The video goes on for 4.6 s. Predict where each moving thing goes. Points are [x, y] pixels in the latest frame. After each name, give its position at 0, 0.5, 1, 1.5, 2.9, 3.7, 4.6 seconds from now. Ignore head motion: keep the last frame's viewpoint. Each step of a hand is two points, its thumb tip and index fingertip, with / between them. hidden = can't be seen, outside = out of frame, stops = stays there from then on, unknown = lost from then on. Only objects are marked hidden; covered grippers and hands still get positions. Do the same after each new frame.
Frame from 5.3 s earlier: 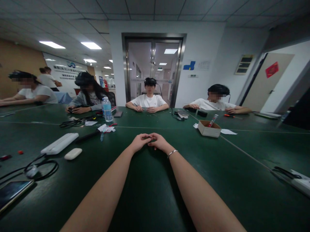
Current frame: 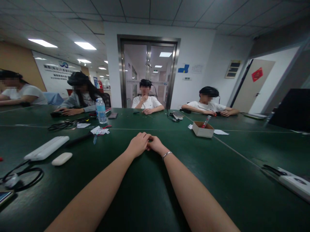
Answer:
left hand: [148, 141]/[151, 138] [146, 139]/[149, 137] [147, 136]/[147, 134] [144, 136]/[144, 135] [146, 139]/[145, 136] [146, 139]/[145, 138] [146, 137]/[145, 142]
right hand: [146, 145]/[143, 141] [143, 142]/[144, 140] [147, 140]/[147, 137] [147, 141]/[146, 137] [149, 136]/[149, 138] [148, 138]/[149, 137] [148, 140]/[148, 136]

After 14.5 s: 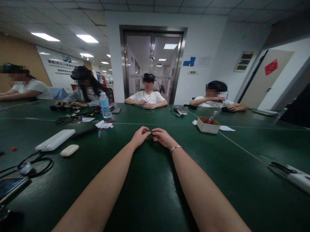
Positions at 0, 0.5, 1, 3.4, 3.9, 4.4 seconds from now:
small black gadget with silver tip: [151, 133] [150, 133] [150, 134] [118, 158] [149, 134] [148, 134]
left hand: [150, 132]/[150, 132] [149, 131]/[150, 132] [148, 130]/[149, 131] [118, 159]/[121, 158] [153, 136]/[153, 135] [152, 135]/[151, 135]

